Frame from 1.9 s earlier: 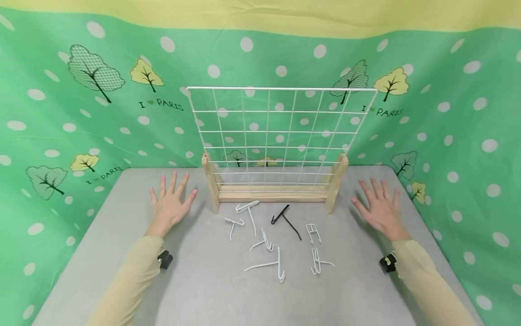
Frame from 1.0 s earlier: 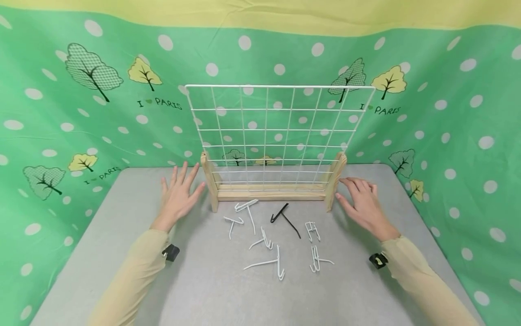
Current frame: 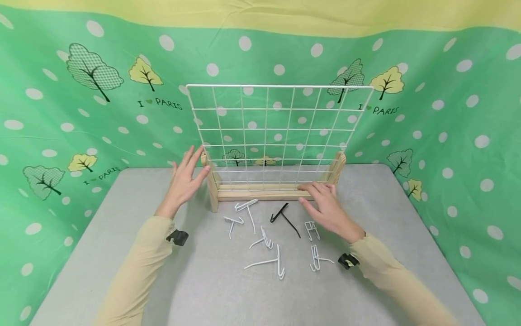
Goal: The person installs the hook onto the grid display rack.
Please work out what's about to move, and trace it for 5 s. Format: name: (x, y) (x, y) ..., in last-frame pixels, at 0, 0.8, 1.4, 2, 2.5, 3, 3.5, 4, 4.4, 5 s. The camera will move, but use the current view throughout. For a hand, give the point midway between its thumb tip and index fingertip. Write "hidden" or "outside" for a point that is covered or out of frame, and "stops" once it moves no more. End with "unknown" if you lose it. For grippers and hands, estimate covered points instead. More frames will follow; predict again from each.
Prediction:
black wire hook: (282, 214) (282, 214) (282, 214) (283, 213) (283, 213) (279, 210) (276, 206) (276, 202) (277, 196) (277, 184)
right hand: (297, 194) (279, 201) (274, 209) (278, 213) (280, 211) (278, 206) (277, 202) (277, 197) (278, 191) (278, 179)

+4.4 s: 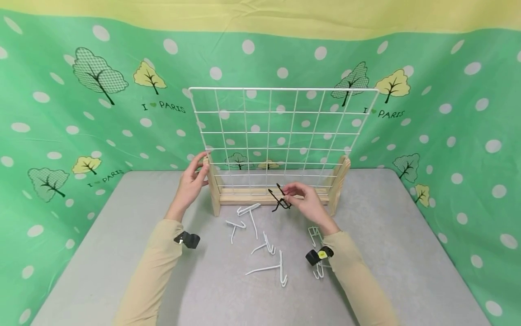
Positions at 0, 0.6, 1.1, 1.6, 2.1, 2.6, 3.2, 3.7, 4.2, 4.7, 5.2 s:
black wire hook: (280, 200) (280, 187) (280, 175) (278, 172) (275, 175) stops
right hand: (281, 195) (281, 182) (282, 171) (282, 169) (278, 173) (279, 175) (281, 179) (286, 189) (295, 204) (307, 216) (314, 230)

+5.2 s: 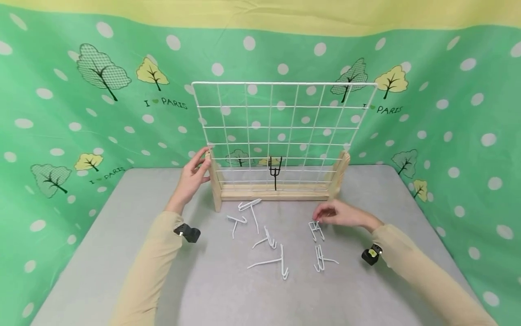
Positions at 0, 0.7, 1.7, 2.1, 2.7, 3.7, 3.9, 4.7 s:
small white wire hook: (316, 229) (314, 228) (308, 213) (309, 207) (309, 192) (298, 175) (296, 174) (293, 177)
right hand: (315, 223) (313, 224) (311, 211) (313, 205) (314, 190) (301, 172) (300, 170) (294, 177)

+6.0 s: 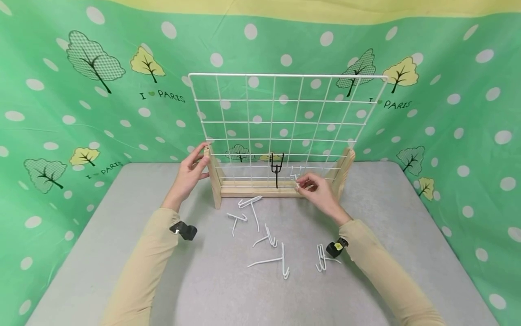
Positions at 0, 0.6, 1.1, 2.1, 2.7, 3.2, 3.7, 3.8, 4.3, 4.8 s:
medium white wire hook: (323, 258) (323, 258) (323, 258) (324, 260) (320, 257) (318, 247) (316, 239) (316, 237) (321, 225) (324, 209)
right hand: (295, 186) (302, 195) (308, 220) (319, 258) (318, 254) (317, 245) (317, 235) (318, 233) (322, 220) (328, 206)

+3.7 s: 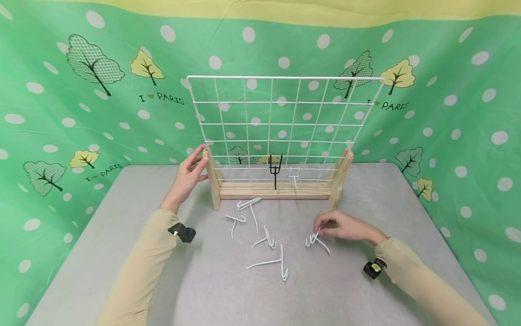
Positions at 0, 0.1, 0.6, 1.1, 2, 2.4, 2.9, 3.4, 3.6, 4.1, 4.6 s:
medium white wire hook: (315, 240) (315, 238) (320, 226) (323, 210) (339, 175) (342, 165) (348, 155) (350, 150) (349, 149) (344, 154) (339, 153)
right hand: (316, 236) (316, 234) (321, 221) (327, 207) (343, 176) (347, 166) (352, 157) (352, 153) (351, 153) (348, 158) (335, 173)

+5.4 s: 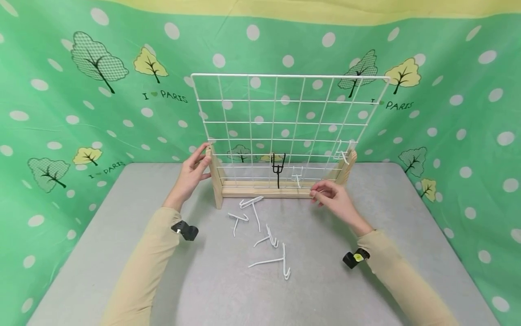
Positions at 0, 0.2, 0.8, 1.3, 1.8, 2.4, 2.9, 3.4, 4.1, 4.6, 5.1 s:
long white wire hook: (281, 260) (281, 260) (281, 260) (281, 261) (279, 259) (279, 264) (279, 259) (288, 247) (299, 222) (309, 201) (316, 190)
right hand: (310, 193) (300, 204) (280, 238) (279, 249) (277, 258) (272, 264) (275, 258) (283, 245) (297, 220) (309, 199) (316, 187)

